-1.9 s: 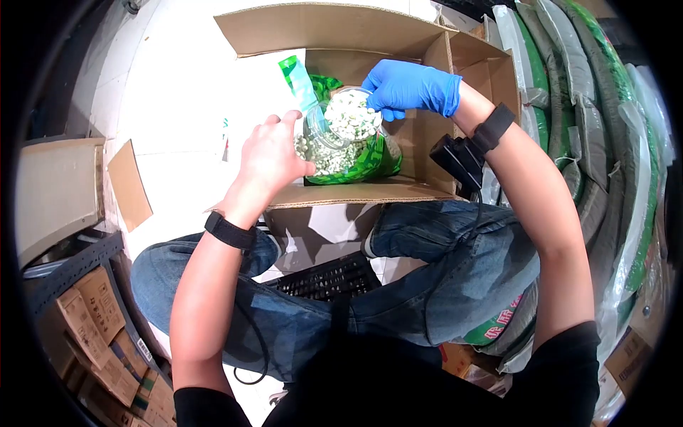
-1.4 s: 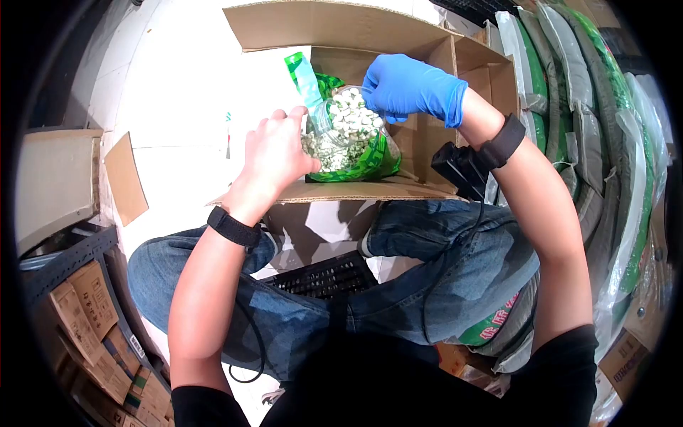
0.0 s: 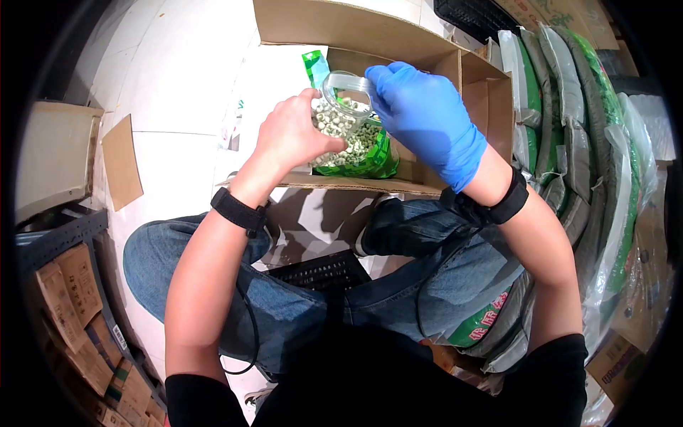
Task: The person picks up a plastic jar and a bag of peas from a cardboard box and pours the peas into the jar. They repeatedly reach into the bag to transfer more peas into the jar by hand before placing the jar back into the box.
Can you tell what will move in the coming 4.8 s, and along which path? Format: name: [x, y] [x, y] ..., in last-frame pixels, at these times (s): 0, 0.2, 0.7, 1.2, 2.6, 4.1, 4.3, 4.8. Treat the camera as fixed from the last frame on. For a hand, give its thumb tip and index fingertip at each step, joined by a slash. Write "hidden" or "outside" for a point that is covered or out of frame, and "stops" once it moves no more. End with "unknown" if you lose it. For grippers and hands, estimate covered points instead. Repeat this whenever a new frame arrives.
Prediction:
clear plastic jar: [336, 112] [324, 102] [205, 70] [203, 65] [238, 61] [223, 68] [205, 50] [180, 48]
small clear plastic cup: [351, 88] [355, 65] [280, 125] stops
left hand: [337, 142]/[311, 97] [332, 133]/[302, 85] [233, 91]/[190, 59] [232, 91]/[190, 54] [267, 82]/[222, 41] [255, 93]/[212, 50] [233, 76]/[193, 28] [212, 57]/[179, 32]
right hand: [381, 94]/[383, 89] [378, 63]/[374, 53] [293, 106]/[294, 104] [388, 107]/[392, 104] [376, 113]/[379, 111] [374, 137]/[369, 133] [381, 135]/[380, 130] [373, 113]/[383, 117]

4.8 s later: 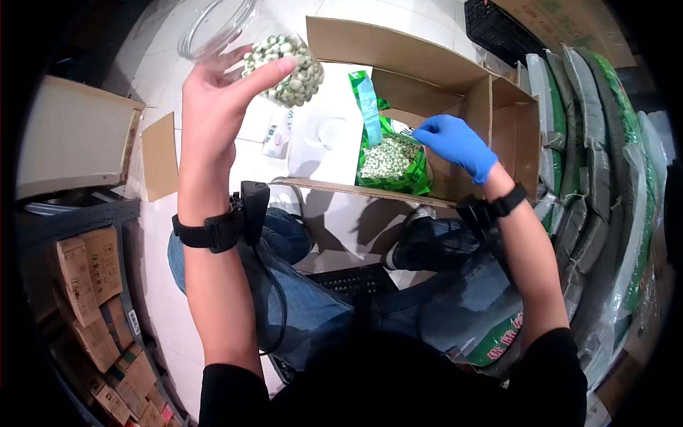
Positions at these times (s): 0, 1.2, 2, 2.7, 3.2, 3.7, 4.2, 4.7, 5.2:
clear plastic jar: [259, 53] [187, 53] [219, 65] [217, 65] [218, 67] [227, 64] [239, 61] [288, 67] [393, 115]
left hand: [295, 66]/[253, 39] [217, 61]/[191, 37] [247, 85]/[214, 44] [248, 91]/[217, 47] [248, 91]/[215, 47] [256, 84]/[221, 44] [263, 85]/[226, 41] [317, 100]/[273, 39] [401, 156]/[377, 90]
right hand: [414, 131]/[423, 135] [372, 160]/[378, 159] [384, 167]/[394, 166] [388, 156]/[392, 153] [386, 155]/[391, 151] [384, 159]/[389, 158] [378, 151]/[386, 149] [379, 127]/[392, 132] [486, 37]/[479, 65]

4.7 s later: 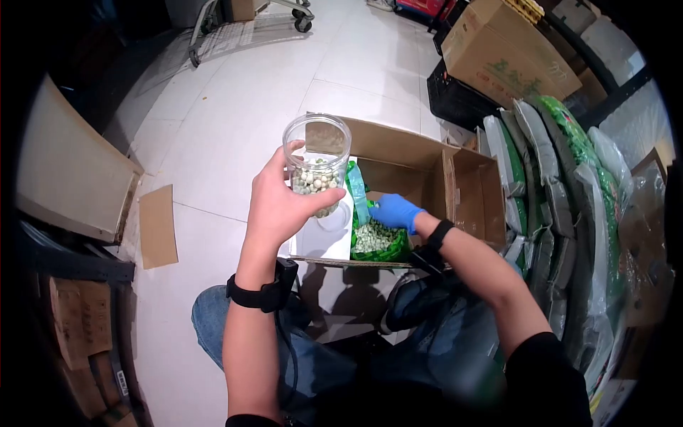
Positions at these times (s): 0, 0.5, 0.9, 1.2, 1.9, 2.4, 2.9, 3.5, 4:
clear plastic jar: [317, 165] [385, 198] [404, 202] [399, 202] [399, 201] [403, 197] [409, 195] [417, 197] [369, 191]
left hand: [340, 191]/[302, 141] [393, 227]/[371, 180] [406, 230]/[387, 185] [400, 229]/[383, 185] [398, 227]/[384, 181] [399, 224]/[381, 182] [400, 228]/[383, 188] [410, 228]/[395, 184] [385, 218]/[352, 174]
right hand: [369, 209]/[378, 211] [446, 131]/[442, 154] [452, 129]/[440, 152] [445, 134]/[432, 154] [442, 138]/[428, 153] [436, 133]/[430, 151] [445, 140]/[432, 143] [459, 140]/[453, 162] [472, 152]/[465, 169]

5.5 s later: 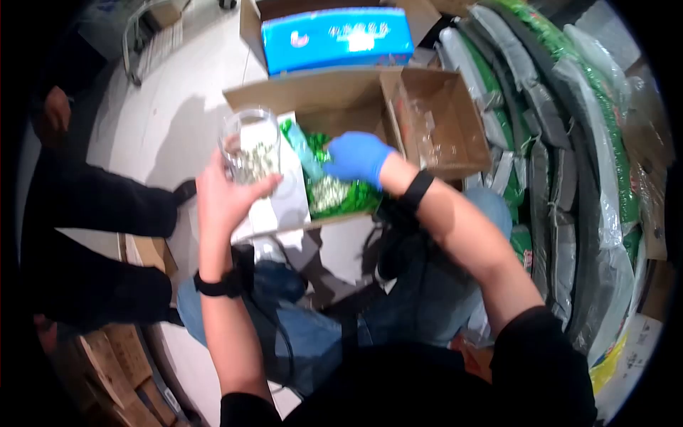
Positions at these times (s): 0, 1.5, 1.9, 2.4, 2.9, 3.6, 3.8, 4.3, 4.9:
clear plastic jar: [252, 149] [242, 143] [245, 141] [253, 140] [269, 142] [328, 143] [326, 144] [323, 144] [317, 145]
left hand: [276, 175]/[238, 143] [263, 165]/[229, 135] [266, 163]/[237, 134] [271, 166]/[237, 132] [291, 171]/[255, 130] [339, 171]/[303, 135] [337, 170]/[303, 139] [333, 172]/[299, 147] [326, 173]/[290, 132]
right hand: [325, 167]/[339, 161] [325, 184]/[334, 180] [328, 178]/[332, 178] [327, 177]/[332, 178] [321, 110]/[325, 121] [321, 51]/[316, 74] [318, 57]/[316, 81] [317, 66]/[315, 91] [309, 78]/[309, 100]

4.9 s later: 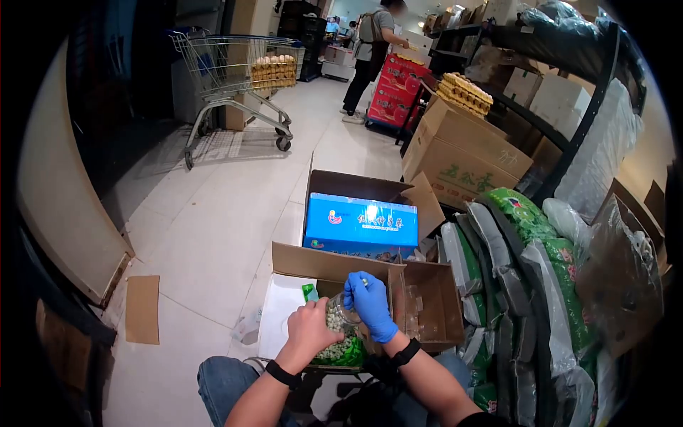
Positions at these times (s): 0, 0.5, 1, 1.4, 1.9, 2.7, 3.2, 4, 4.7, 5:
clear plastic jar: [340, 313] [336, 312] [334, 314] [332, 310] [323, 318] [278, 294] [272, 295] [283, 295] [301, 296] [305, 297]
left hand: [342, 332]/[324, 299] [336, 332]/[321, 299] [337, 332]/[320, 298] [335, 330]/[317, 300] [330, 337]/[311, 303] [286, 314]/[263, 283] [281, 315]/[256, 283] [289, 315]/[267, 287] [306, 318]/[283, 288] [308, 319]/[287, 291]
right hand: [351, 271]/[347, 285] [342, 277]/[339, 289] [343, 277]/[337, 288] [346, 277]/[338, 272] [336, 298]/[322, 288] [329, 342]/[330, 341] [319, 343]/[316, 331] [321, 342]/[329, 343] [328, 338]/[333, 336] [331, 340]/[335, 340]

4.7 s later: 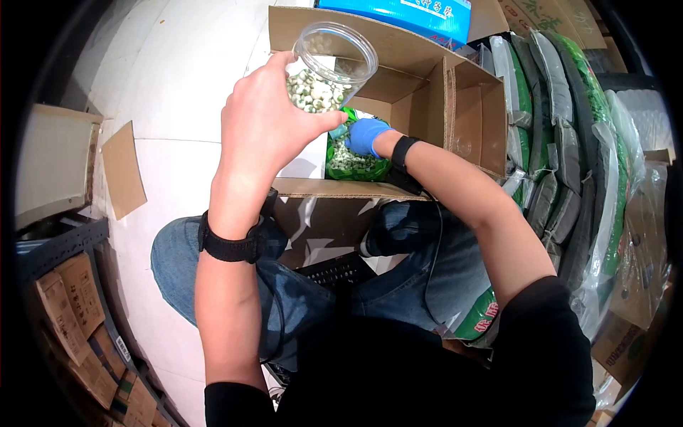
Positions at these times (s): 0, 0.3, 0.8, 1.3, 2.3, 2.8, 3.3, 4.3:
clear plastic jar: [327, 73] [335, 74] [366, 94] [409, 106] [403, 102] [401, 103] [400, 92] [332, 76]
left hand: [336, 112]/[291, 62] [340, 114]/[300, 66] [368, 133]/[332, 81] [404, 136]/[376, 90] [396, 133]/[366, 82] [394, 130]/[364, 81] [402, 125]/[365, 81] [341, 113]/[295, 69]
right hand: [350, 141]/[355, 138] [355, 144]/[360, 144] [442, 35]/[437, 64] [455, 21]/[434, 36] [450, 32]/[431, 52] [466, 32]/[424, 51] [466, 46]/[431, 41] [347, 146]/[348, 143]

